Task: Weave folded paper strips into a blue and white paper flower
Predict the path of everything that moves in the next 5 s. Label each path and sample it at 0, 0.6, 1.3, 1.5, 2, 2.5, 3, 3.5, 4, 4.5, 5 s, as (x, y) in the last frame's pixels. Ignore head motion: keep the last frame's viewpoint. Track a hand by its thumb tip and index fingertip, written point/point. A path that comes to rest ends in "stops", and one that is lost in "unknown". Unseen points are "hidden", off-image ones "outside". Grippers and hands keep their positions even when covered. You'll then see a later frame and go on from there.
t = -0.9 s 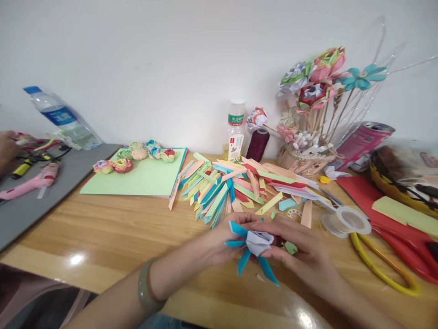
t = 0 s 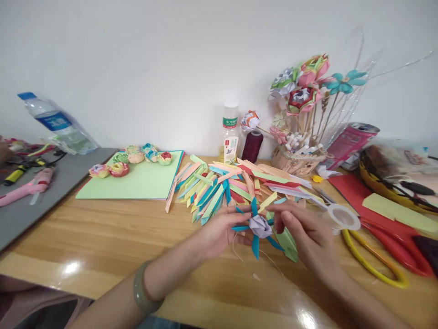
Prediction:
blue and white paper flower: (259, 228) (254, 233) (255, 234) (257, 237) (251, 239) (252, 241) (255, 244) (253, 248) (252, 244) (250, 242) (254, 242)
left hand: (255, 216)/(257, 210) (255, 223)/(257, 217) (251, 221)/(258, 220) (253, 225)/(256, 221) (256, 227)/(253, 218) (258, 230)/(253, 221) (261, 234)/(249, 224) (263, 242)/(253, 230) (255, 236)/(254, 225) (250, 233)/(250, 225) (258, 234)/(252, 220)
right hand: (277, 211)/(264, 210) (255, 221)/(253, 217) (257, 224)/(262, 224) (257, 226)/(261, 227) (257, 224)/(259, 225) (257, 226)/(258, 227) (255, 226)/(259, 229) (254, 236)/(255, 233) (254, 235)/(257, 229) (250, 232)/(253, 228) (257, 234)/(254, 228)

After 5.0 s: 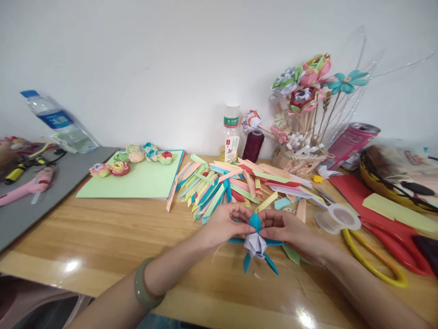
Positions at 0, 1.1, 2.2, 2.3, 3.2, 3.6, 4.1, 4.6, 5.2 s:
blue and white paper flower: (255, 241) (255, 232) (254, 212) (254, 215) (255, 224) (258, 227) (257, 230) (264, 232) (263, 228)
left hand: (260, 234)/(253, 220) (254, 220)/(254, 213) (250, 211)/(245, 209) (252, 211)/(247, 210) (251, 209)/(248, 207) (251, 211)/(249, 210) (249, 212)/(244, 210) (262, 227)/(261, 214) (258, 226)/(269, 219)
right hand: (258, 233)/(256, 227) (256, 224)/(258, 223) (271, 219)/(263, 217) (272, 222)/(260, 218) (283, 234)/(263, 227) (287, 240)/(269, 229) (277, 204)/(258, 206) (264, 223)/(259, 212) (268, 228)/(265, 225)

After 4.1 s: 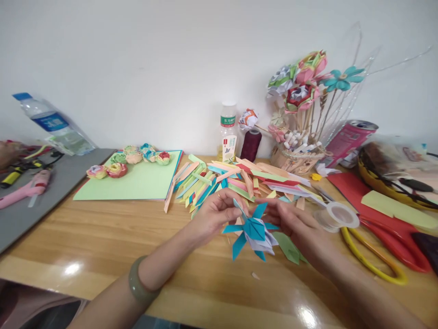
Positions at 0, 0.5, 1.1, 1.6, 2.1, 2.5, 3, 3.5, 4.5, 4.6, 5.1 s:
blue and white paper flower: (255, 230) (262, 231) (260, 228) (262, 235) (259, 233) (259, 231) (258, 232) (257, 230) (254, 240) stops
left hand: (246, 212)/(241, 210) (260, 227)/(259, 213) (255, 226)/(266, 219) (260, 229)/(263, 223) (256, 225)/(249, 220) (256, 224)/(250, 219) (255, 223)/(253, 213) (253, 222)/(255, 220) (256, 231)/(252, 225) stops
right hand: (275, 203)/(256, 205) (262, 222)/(257, 212) (266, 228)/(263, 225) (265, 228)/(266, 229) (258, 221)/(260, 223) (259, 219)/(261, 222) (259, 222)/(258, 223) (258, 221)/(257, 220) (256, 230)/(256, 231) (256, 230)/(256, 229) (252, 227)/(256, 226)

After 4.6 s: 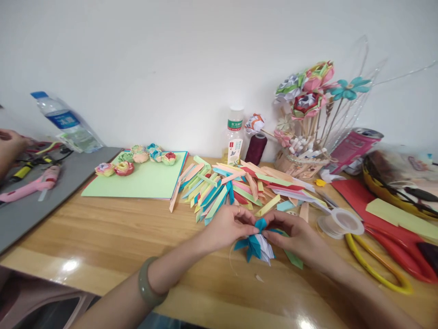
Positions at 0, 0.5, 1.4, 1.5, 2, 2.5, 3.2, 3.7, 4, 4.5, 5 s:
blue and white paper flower: (259, 242) (256, 240) (255, 240) (255, 240) (259, 240) (259, 217) (259, 217) (260, 217) (261, 214) (268, 237) (265, 233)
left hand: (261, 233)/(257, 227) (263, 232)/(256, 225) (253, 230)/(252, 226) (251, 229)/(253, 226) (256, 213)/(257, 209) (253, 218)/(261, 222) (254, 214)/(251, 216) (255, 213)/(251, 213) (251, 208)/(248, 209) (263, 226)/(254, 219) (266, 228)/(264, 218)
right hand: (261, 232)/(261, 232) (257, 229)/(261, 229) (258, 230)/(259, 231) (258, 228)/(260, 232) (269, 228)/(262, 230) (267, 218)/(268, 222) (267, 216)/(272, 226) (271, 215)/(273, 226) (290, 206)/(290, 216) (267, 220)/(263, 213) (267, 225)/(266, 217)

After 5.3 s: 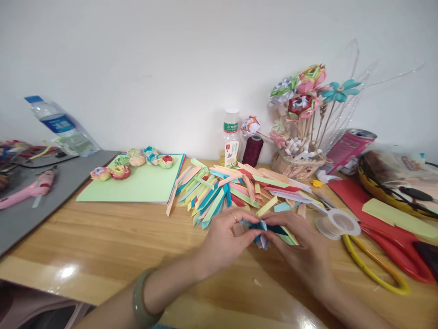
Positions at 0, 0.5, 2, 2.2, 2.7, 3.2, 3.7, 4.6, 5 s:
blue and white paper flower: (261, 233) (262, 234) (260, 245) (261, 249) (256, 251) (255, 249) (257, 246) stops
left hand: (261, 232)/(260, 223) (260, 235)/(258, 227) (261, 238)/(257, 231) (260, 238)/(255, 228) (258, 242)/(251, 234) (257, 240)/(250, 231) (256, 235)/(251, 228) (253, 234)/(252, 227) (256, 222)/(254, 218)
right hand: (263, 228)/(263, 224) (265, 229)/(266, 227) (263, 236)/(269, 242) (257, 232)/(264, 233) (254, 240)/(259, 236) (252, 239)/(255, 236) (253, 228)/(255, 230) (252, 229)/(256, 230) (260, 230)/(259, 234)

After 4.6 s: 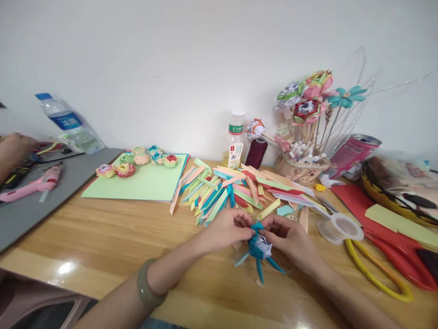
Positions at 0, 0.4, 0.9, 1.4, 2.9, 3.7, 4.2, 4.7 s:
blue and white paper flower: (259, 245) (260, 246) (260, 222) (262, 224) (264, 237) (264, 233) stops
left hand: (256, 235)/(255, 228) (260, 224)/(257, 220) (259, 231)/(263, 233) (254, 223)/(256, 226) (253, 231)/(258, 227) (258, 226)/(267, 219) stops
right hand: (255, 230)/(259, 232) (264, 232)/(262, 236) (269, 226)/(270, 233) (271, 221)/(273, 231) (263, 226)/(261, 228) (267, 229)/(265, 221) (270, 229)/(267, 228) (272, 228)/(268, 225)

